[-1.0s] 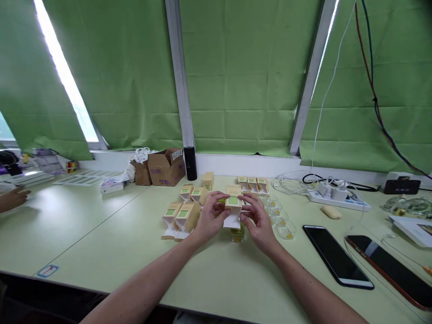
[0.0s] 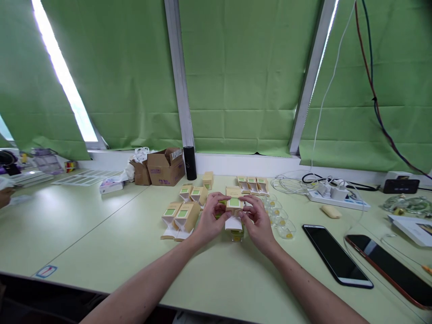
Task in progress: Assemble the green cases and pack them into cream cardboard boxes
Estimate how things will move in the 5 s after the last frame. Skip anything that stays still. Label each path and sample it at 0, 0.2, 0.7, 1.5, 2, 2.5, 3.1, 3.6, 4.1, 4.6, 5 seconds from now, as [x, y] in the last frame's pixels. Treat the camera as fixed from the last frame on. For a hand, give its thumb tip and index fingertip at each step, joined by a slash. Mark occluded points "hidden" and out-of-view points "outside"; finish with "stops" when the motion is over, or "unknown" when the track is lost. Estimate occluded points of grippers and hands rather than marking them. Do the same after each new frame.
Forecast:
left hand: [233, 212]/[231, 200] [233, 213]/[230, 201] [233, 214]/[231, 200] [237, 225]/[232, 194] [233, 218]/[230, 196] [231, 214]/[227, 198] stops

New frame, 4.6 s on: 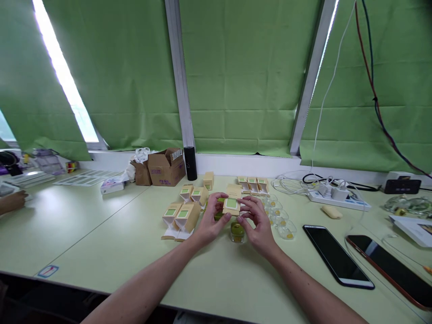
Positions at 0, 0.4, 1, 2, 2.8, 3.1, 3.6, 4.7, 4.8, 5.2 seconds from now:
cream cardboard box with green label: [232, 207] [232, 206] [232, 206] [232, 206] [234, 193] [230, 194] [228, 198] [236, 227] stops
green case with clear lid: [238, 232] [238, 232] [238, 232] [238, 232] [238, 232] [238, 232] [236, 231] [254, 202] stops
left hand: [231, 214]/[227, 199] [233, 215]/[227, 199] [233, 213]/[227, 200] [233, 212]/[226, 202] [230, 210]/[227, 193] [226, 205]/[223, 192] [225, 203]/[218, 192] [229, 232]/[230, 212] [230, 236]/[231, 215] [233, 231]/[233, 207]
right hand: [239, 215]/[238, 202] [239, 214]/[238, 202] [240, 212]/[237, 202] [240, 211]/[236, 203] [236, 215]/[234, 202] [234, 223]/[229, 205] [239, 222]/[232, 218] [253, 204]/[254, 194] stops

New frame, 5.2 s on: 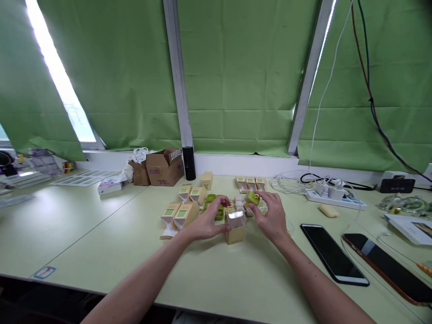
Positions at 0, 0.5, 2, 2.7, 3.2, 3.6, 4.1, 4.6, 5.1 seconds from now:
green case with clear lid: [252, 202] [251, 202] [242, 206] [239, 212] [235, 218] [233, 223] stops
left hand: [231, 230]/[231, 207] [234, 230]/[238, 230] [228, 214]/[231, 200] [222, 222]/[231, 200] stops
right hand: [252, 203]/[253, 193] [251, 203]/[252, 193] [244, 212]/[241, 198] [242, 219]/[236, 205] [239, 225]/[236, 217] [238, 220]/[236, 223] [238, 220]/[235, 224] [239, 218]/[235, 222] [247, 209]/[242, 209]

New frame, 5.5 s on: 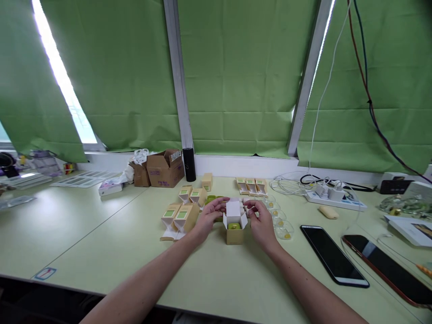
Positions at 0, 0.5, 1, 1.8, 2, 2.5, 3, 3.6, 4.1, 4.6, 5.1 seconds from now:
left hand: [224, 217]/[230, 201] [231, 216]/[229, 201] [235, 218]/[229, 202] [236, 221]/[229, 203] [236, 221]/[230, 203] [236, 221]/[229, 203] [236, 220]/[229, 204] [235, 219]/[227, 204] [234, 220]/[231, 215] stops
right hand: [250, 211]/[245, 206] [246, 214]/[243, 205] [246, 216]/[242, 206] [242, 216]/[241, 206] [241, 217]/[240, 206] [239, 217]/[241, 204] [238, 218]/[241, 203] [238, 219]/[241, 204] [238, 219]/[240, 205] [242, 220]/[239, 209] [240, 224]/[238, 221]

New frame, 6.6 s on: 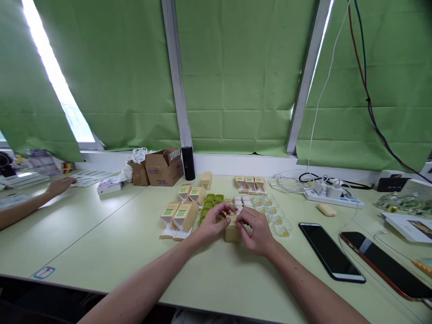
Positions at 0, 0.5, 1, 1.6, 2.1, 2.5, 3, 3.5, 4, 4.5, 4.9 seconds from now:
cream cardboard box with green label: [233, 230] [233, 230] [233, 230] [233, 230] [237, 228] [237, 227] [239, 225] [233, 206] [221, 182] stops
left hand: [234, 219]/[234, 213] [232, 222]/[234, 213] [232, 223]/[235, 213] [230, 214]/[231, 209] [228, 212]/[229, 211] [225, 211]/[226, 210] [240, 237]/[247, 216] [231, 211]/[241, 196] [219, 183]/[225, 173] [219, 188]/[223, 176] [222, 195]/[222, 188]
right hand: [240, 225]/[241, 229] [241, 226]/[242, 229] [241, 227]/[239, 224] [244, 226]/[235, 212] [249, 227]/[236, 212] [254, 219]/[242, 206] [255, 215]/[247, 202] [255, 214]/[247, 200] [250, 218]/[241, 204] [248, 218]/[239, 205] [245, 219]/[237, 206]

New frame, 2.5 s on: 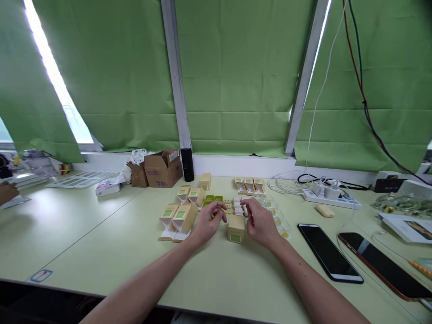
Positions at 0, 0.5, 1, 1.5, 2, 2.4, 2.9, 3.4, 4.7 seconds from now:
cream cardboard box with green label: [236, 229] [238, 226] [232, 207] [220, 184] [219, 186] [217, 184] stops
left hand: [224, 212]/[226, 212] [239, 238]/[246, 217] [230, 212]/[240, 197] [218, 185]/[224, 174] [218, 189]/[222, 178] [221, 196]/[221, 190] [223, 193]/[222, 184] [225, 189]/[221, 182] [215, 177]/[220, 172]
right hand: [253, 220]/[241, 207] [254, 216]/[246, 203] [254, 215]/[246, 201] [248, 219]/[240, 205] [247, 220]/[238, 206] [244, 220]/[236, 207] [243, 223]/[235, 208] [242, 225]/[232, 211] [238, 230]/[228, 222]

